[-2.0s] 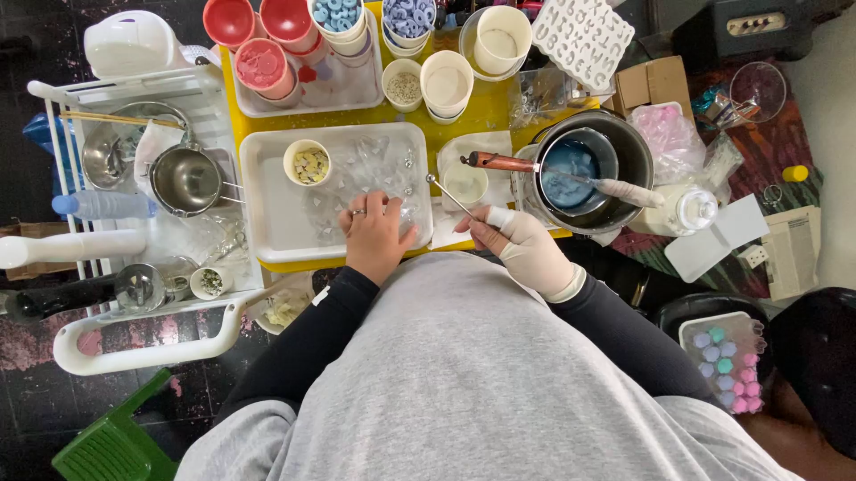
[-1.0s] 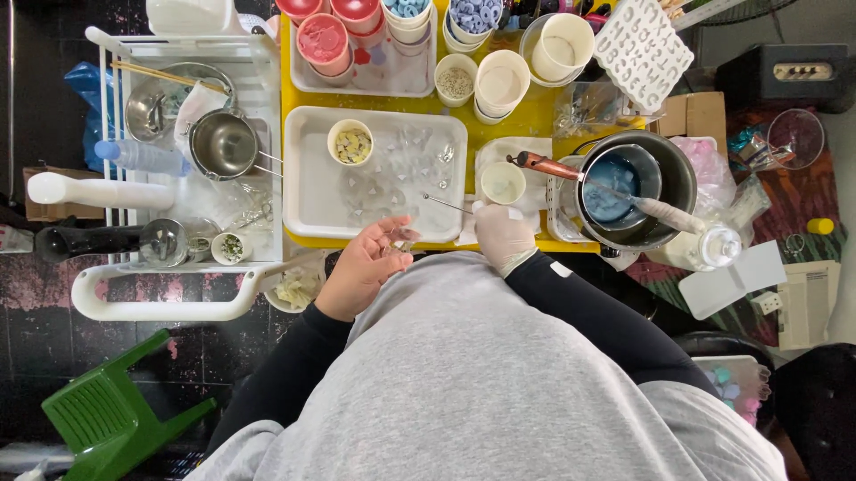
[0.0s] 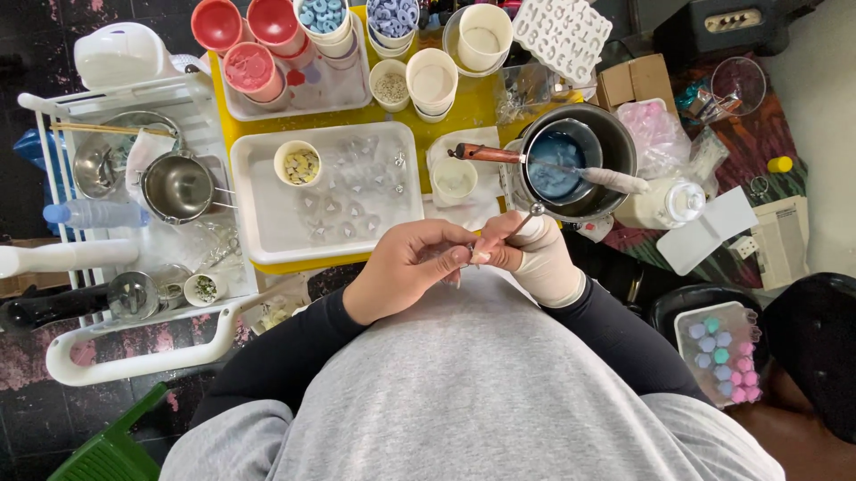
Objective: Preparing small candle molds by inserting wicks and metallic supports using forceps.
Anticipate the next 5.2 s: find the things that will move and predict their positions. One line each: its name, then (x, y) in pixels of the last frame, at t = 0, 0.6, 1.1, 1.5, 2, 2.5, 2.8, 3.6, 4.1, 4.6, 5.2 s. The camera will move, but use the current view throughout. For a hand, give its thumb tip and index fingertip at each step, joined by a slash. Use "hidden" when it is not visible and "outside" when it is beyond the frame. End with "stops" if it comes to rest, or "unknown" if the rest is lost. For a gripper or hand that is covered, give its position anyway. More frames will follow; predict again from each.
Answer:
ball-tipped metal tool: (523, 224) (515, 244) (507, 247) (501, 261) (477, 282) (471, 289) (471, 286) (510, 239) (454, 313) (418, 300) (413, 300)
small clear plastic candle mold: hidden hidden hidden (414, 253) (411, 250) (408, 246) (407, 246) (425, 231) stops
wick with metal support tab: (477, 255) (469, 262) (464, 252) (461, 252) (456, 246) (451, 243) (450, 240) (461, 230) (439, 243) (431, 238) (428, 238)
left hand: (463, 255)/(478, 249) (456, 263)/(468, 253) (453, 262)/(460, 251) (458, 259)/(454, 244) (456, 258)/(452, 243) (453, 253)/(447, 238) (451, 250)/(447, 237) (403, 233)/(425, 171) (394, 239)/(407, 168) stops
right hand: (481, 259)/(488, 248) (475, 267)/(474, 258) (468, 272)/(472, 251) (466, 264)/(477, 250) (462, 257)/(463, 246) (462, 249)/(465, 245) (462, 245)/(462, 241) (473, 240)/(477, 232) (453, 257)/(449, 253) (445, 255)/(432, 238) (442, 257)/(430, 240)

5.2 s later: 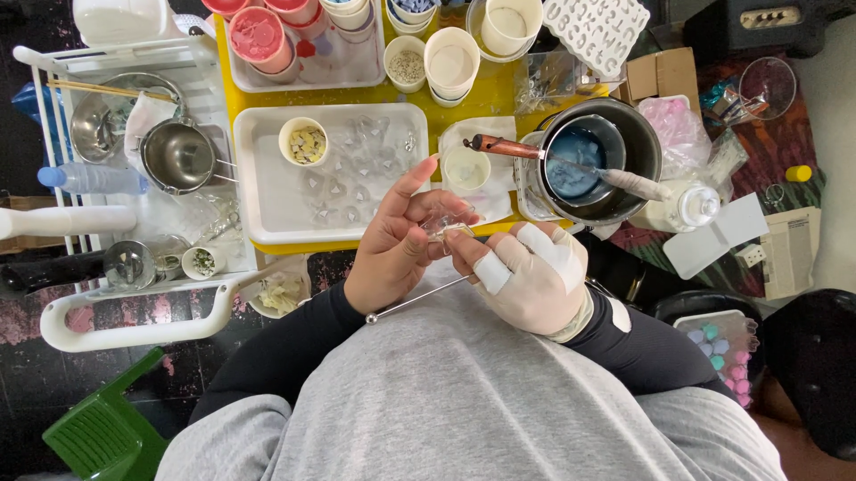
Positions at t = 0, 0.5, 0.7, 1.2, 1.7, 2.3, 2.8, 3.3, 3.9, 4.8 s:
ball-tipped metal tool: (428, 294) (428, 288) (431, 272) (430, 286) (434, 286) (445, 286) (451, 281) (471, 261) (452, 284) (491, 257)
wick with metal support tab: (447, 231) (446, 231) (441, 229) (438, 236) (439, 238) (446, 228) (444, 224) (446, 225) (434, 229) (427, 216)
left hand: (417, 233)/(430, 160) (419, 234)/(432, 162) (427, 244)/(432, 162) (432, 261)/(429, 179) (438, 260)/(427, 199) (416, 229)/(416, 179) (413, 223)/(422, 178) (434, 267)/(436, 190) (441, 248)/(435, 206) (425, 236)/(418, 196)
right hand: (460, 251)/(450, 233) (458, 248)/(455, 231) (459, 239)/(459, 224) (452, 252)/(450, 235) (450, 253)/(454, 243) (454, 239)/(457, 229) (446, 253)/(460, 215) (456, 258)/(467, 213) (449, 256)/(438, 227) (472, 265)/(480, 190)

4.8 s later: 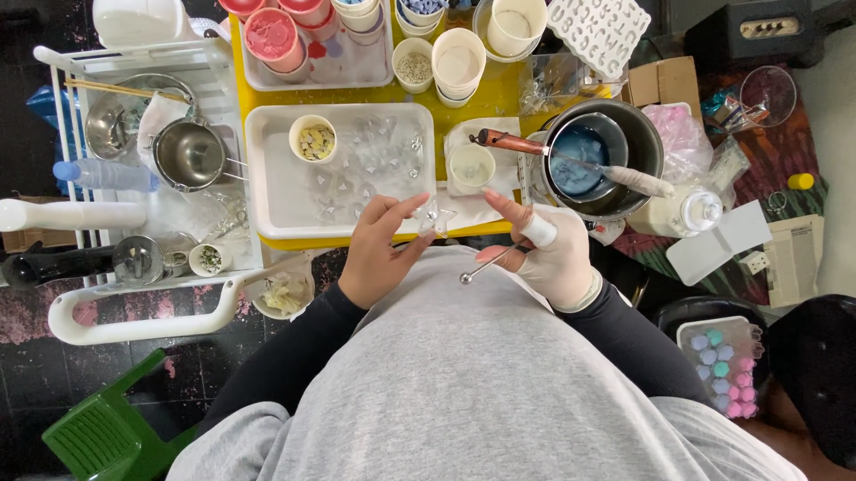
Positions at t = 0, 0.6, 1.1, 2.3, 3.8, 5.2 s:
ball-tipped metal tool: (496, 258) (505, 244) (466, 206) (423, 195) (351, 189) (367, 186)
small clear plastic candle mold: (432, 219) (423, 213) (415, 208) stops
small clear plastic candle mold: hidden hidden hidden (460, 250) (384, 205) (399, 197)
wick with metal support tab: (432, 216) (422, 212) (415, 208) stops
left hand: (430, 237)/(424, 196) (404, 223)/(394, 204) (384, 232)/(374, 198) (451, 267)/(470, 232) (386, 224)/(386, 186) (401, 219)/(394, 180)
right hand: (476, 266)/(486, 191) (492, 241)/(496, 197) (470, 220)/(473, 214) (451, 224)/(445, 209) (509, 142)/(528, 120) (506, 124)/(541, 118)

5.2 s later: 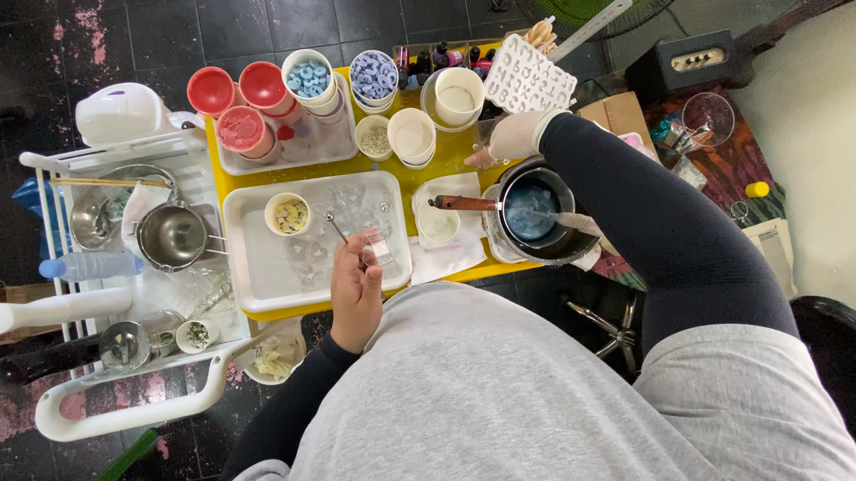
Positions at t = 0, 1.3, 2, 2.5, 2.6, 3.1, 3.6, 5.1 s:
ball-tipped metal tool: (344, 239) (342, 240) (342, 241) (346, 239) (346, 238) (342, 233) (345, 234) (370, 240)
small clear plastic candle mold: (374, 246) (376, 249) (377, 252) (379, 250) (379, 248) (377, 245) (378, 246) (396, 257)
wick with metal support tab: hidden hidden hidden (499, 105) (491, 116) (441, 249) (455, 251) (428, 244)
left hand: (377, 267)/(369, 230) (376, 266)/(368, 229) (377, 265)/(371, 232) (381, 265)/(376, 231) (383, 265)/(376, 231) (379, 262)/(371, 227) (382, 261)/(371, 228) (405, 273)/(395, 240)
right hand: (468, 168)/(501, 158) (475, 171)/(498, 156) (486, 141)/(503, 135) (493, 136)/(503, 122) (492, 159)/(493, 137) (440, 286)/(441, 259) (445, 259)/(452, 262) (447, 253)/(451, 253)

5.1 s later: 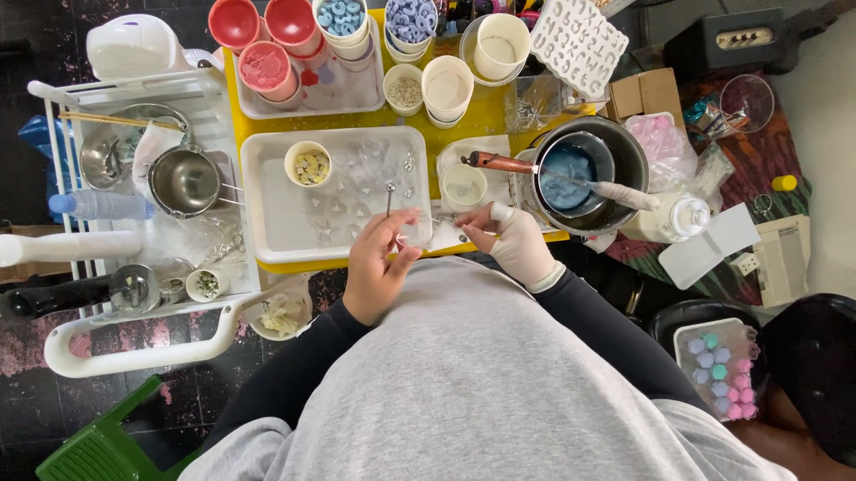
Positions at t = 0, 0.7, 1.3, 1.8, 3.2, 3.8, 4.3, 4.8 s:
ball-tipped metal tool: (389, 210) (411, 226) (402, 231) (405, 222) (415, 221) stops
small clear plastic candle mold: (415, 230) (436, 247) (425, 254) (433, 251) (447, 249) stops
wick with metal support tab: (447, 219) hidden hidden hidden (451, 250) (450, 246) stops
left hand: (423, 248)/(414, 212) (446, 266)/(428, 220) (447, 288)/(435, 229) (453, 282)/(437, 223) (459, 267)/(451, 222) stops
right hand: (466, 230)/(471, 231) (463, 236)/(437, 226) (464, 243)/(444, 233) (511, 250)/(501, 255) (452, 269)/(466, 266) (451, 264)/(461, 258) stops

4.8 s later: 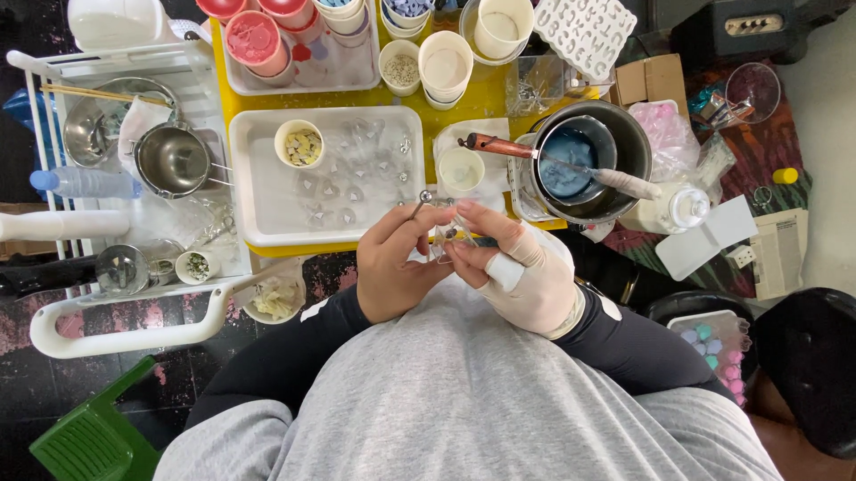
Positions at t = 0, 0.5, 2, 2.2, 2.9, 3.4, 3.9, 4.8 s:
ball-tipped metal tool: (413, 214) (418, 205) (434, 200) (436, 200) (425, 202) (419, 203) (409, 202) (307, 208)
small clear plastic candle mold: (445, 239) (446, 236) (453, 237) (456, 236) (447, 226) (445, 226) (440, 219) (375, 214)
wick with metal support tab: (449, 232) (450, 231) hidden (453, 239) (449, 220) (445, 221) (437, 216) hidden
left hand: (455, 252)/(448, 210) (454, 251)/(452, 204) (462, 256)/(465, 209) (467, 251)/(469, 201) (462, 244)/(453, 195) (458, 245)/(448, 197) (440, 246)/(433, 193) (339, 229)/(331, 209)
right hand: (451, 250)/(463, 247) (456, 248)/(461, 229) (465, 247)/(469, 240) (471, 244)/(473, 226) (460, 238)/(462, 228) (457, 238)/(457, 229) (434, 249)/(447, 188) (374, 235)/(367, 216)

